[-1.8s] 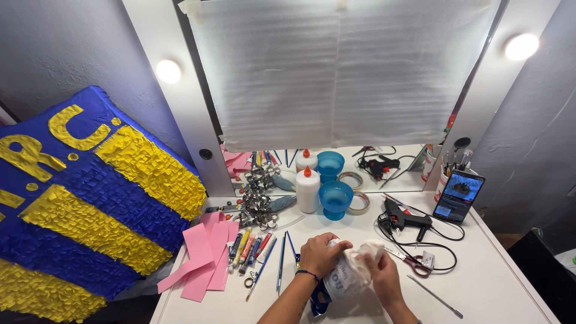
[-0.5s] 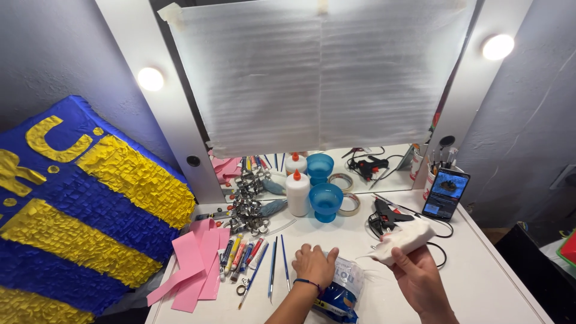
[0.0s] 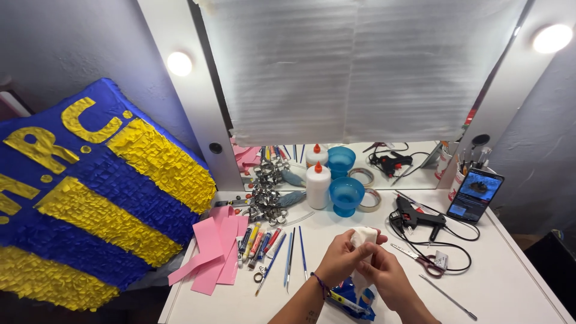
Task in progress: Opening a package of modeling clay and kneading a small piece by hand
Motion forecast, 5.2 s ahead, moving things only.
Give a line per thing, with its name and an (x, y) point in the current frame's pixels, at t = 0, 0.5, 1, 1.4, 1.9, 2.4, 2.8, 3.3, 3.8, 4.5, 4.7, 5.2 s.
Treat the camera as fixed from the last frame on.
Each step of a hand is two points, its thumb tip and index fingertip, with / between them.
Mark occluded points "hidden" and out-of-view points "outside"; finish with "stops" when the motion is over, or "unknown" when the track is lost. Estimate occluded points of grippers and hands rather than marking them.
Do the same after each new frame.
lump of white modeling clay: (363, 250) (346, 236) (355, 238) (362, 246) (345, 253) (364, 253) (374, 265) (380, 257) (349, 245) (365, 258) (365, 261) (329, 239)
left hand: (374, 244)/(378, 233) (344, 215)/(346, 213) (371, 260)/(357, 212) (379, 270)/(376, 232) (348, 226)/(349, 246) (332, 233)/(366, 239) (384, 268)/(381, 230) (386, 252)/(385, 261) (319, 219)/(338, 233) (356, 245)/(373, 231) (352, 248)/(374, 227) (311, 212)/(334, 228)
right hand: (357, 260)/(353, 250) (357, 279)/(357, 236) (378, 246)/(372, 215) (400, 262)/(379, 214) (361, 263)/(356, 224) (364, 256)/(361, 245) (391, 239)/(379, 262) (402, 247)/(386, 228) (347, 268)/(353, 230) (371, 239)/(357, 255) (373, 239)/(363, 259) (364, 257)/(356, 230)

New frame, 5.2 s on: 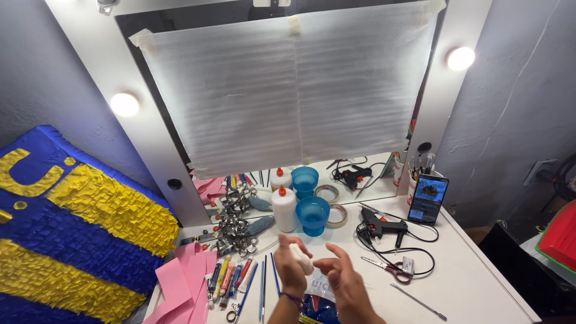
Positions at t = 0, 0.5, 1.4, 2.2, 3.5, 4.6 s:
lump of white modeling clay: (301, 259) (307, 260) (328, 263) (304, 267) hidden (326, 276)
left hand: (280, 235)/(304, 248) (284, 243)/(304, 249) (324, 254)/(329, 241) (287, 248)/(300, 262) (336, 237)/(342, 257) (302, 277)/(307, 242)
right hand: (333, 273)/(325, 247) (318, 271)/(317, 246) (334, 272)/(328, 246) (324, 272)/(313, 253) (339, 248)/(330, 239) (307, 274)/(314, 277)

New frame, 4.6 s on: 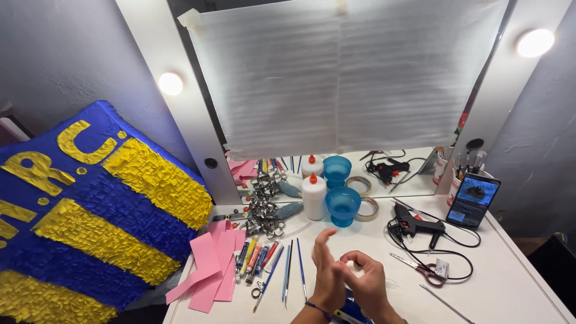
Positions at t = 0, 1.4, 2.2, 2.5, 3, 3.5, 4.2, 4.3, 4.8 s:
lump of white modeling clay: (354, 268) (338, 252) (309, 255) (303, 259) (314, 257) (304, 271) stops
thin metal sculpting tool: (448, 305) (448, 305) (449, 303) (440, 292) (456, 293) (450, 283) (472, 309) stops
scissors with dark red handles: (422, 269) (422, 269) (422, 269) (420, 267) (424, 263) (457, 264) stops
thin blue paintbrush: (301, 267) (301, 267) (292, 249) (281, 256) (276, 269) stops
blue and gray paintbrush: (286, 272) (286, 272) (285, 268) (270, 276) stops
left hand: (331, 265)/(337, 232) (345, 247)/(336, 231) (321, 255)/(320, 259) (313, 266)/(309, 258) (328, 259)/(319, 253) (345, 296)/(329, 278) (345, 306)/(323, 289) (344, 306)/(323, 289) (342, 310)/(327, 291)
right hand: (334, 264)/(341, 267) (346, 264)/(346, 248) (446, 300)/(447, 296) (430, 283)/(429, 282) (439, 277)/(440, 276) (441, 282)/(428, 273) (361, 303)/(395, 278) (366, 296)/(398, 287) (388, 296)/(386, 291)

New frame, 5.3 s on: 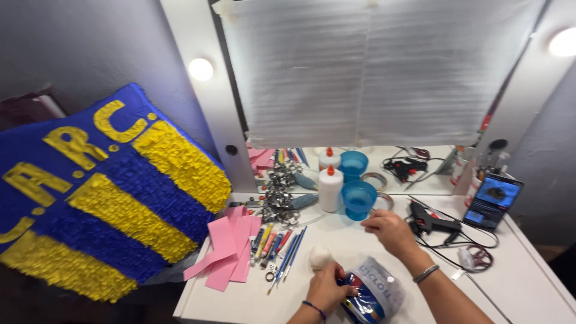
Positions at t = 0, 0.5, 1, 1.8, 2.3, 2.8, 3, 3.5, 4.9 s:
blue and white Nicron clay bag: (371, 292) (363, 298) (373, 290) (375, 295) (371, 294) (374, 290) (381, 287) (372, 268) (375, 271)
left hand: (355, 292)/(341, 278) (354, 286)/(346, 284) (373, 303)/(343, 274) (376, 301)/(358, 250) (364, 300)/(365, 273) (362, 300)/(362, 279) (376, 301)/(373, 271) (370, 276)/(357, 243) (376, 267)/(373, 247)
right hand: (364, 228)/(361, 224) (313, 255)/(314, 249) (361, 266)/(367, 242) (378, 290)/(361, 277) (383, 267)/(390, 273) (372, 263)/(378, 268) (379, 243)/(369, 256) (393, 284)/(382, 270) (398, 259)/(401, 241)

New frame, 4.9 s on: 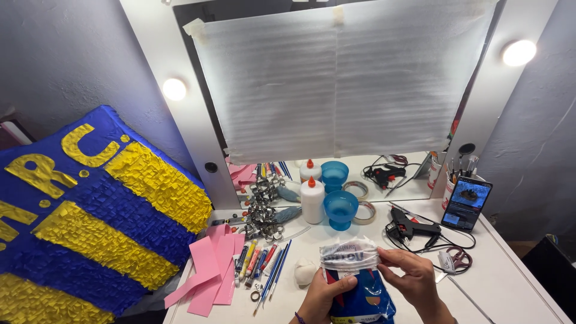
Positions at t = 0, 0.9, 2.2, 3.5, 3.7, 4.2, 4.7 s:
blue and white Nicron clay bag: (356, 281) (361, 281) (376, 274) (365, 285) (367, 285) (362, 286) (349, 277)
left hand: (356, 277)/(353, 257) (365, 297)/(346, 261) (367, 307)/(354, 277) (337, 263)/(337, 253) (341, 263)/(345, 260) (337, 253)/(342, 265) (320, 243)/(326, 253)
right hand: (377, 267)/(379, 249) (388, 245)/(379, 240) (383, 231)/(381, 243) (388, 247)/(382, 249) (389, 248)/(383, 248) (398, 251)/(391, 255) (401, 251)/(386, 256)

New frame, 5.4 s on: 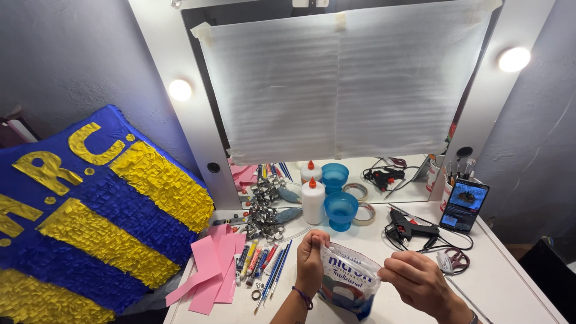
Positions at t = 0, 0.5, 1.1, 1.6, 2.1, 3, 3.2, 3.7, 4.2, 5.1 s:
blue and white Nicron clay bag: (348, 281) (350, 282) (351, 281) (355, 282) (354, 287) (362, 284) (362, 285) (362, 288) stops
left hand: (318, 235)/(325, 245) (321, 234)/(328, 247) (316, 236)/(324, 248) (320, 239)/(329, 252) (337, 255)/(335, 255) (338, 256)/(335, 255) (339, 258)/(336, 259) (356, 262)/(348, 245) (365, 264)/(362, 260) (357, 257)/(360, 263)
right hand: (384, 276)/(383, 274) (384, 266)/(383, 260) (401, 260)/(392, 264) (385, 271)/(381, 262) (391, 264)/(388, 257) (388, 256)/(389, 259) (384, 258)/(385, 257) (383, 259)/(378, 262) (383, 263)/(384, 261) (376, 258)/(374, 261)

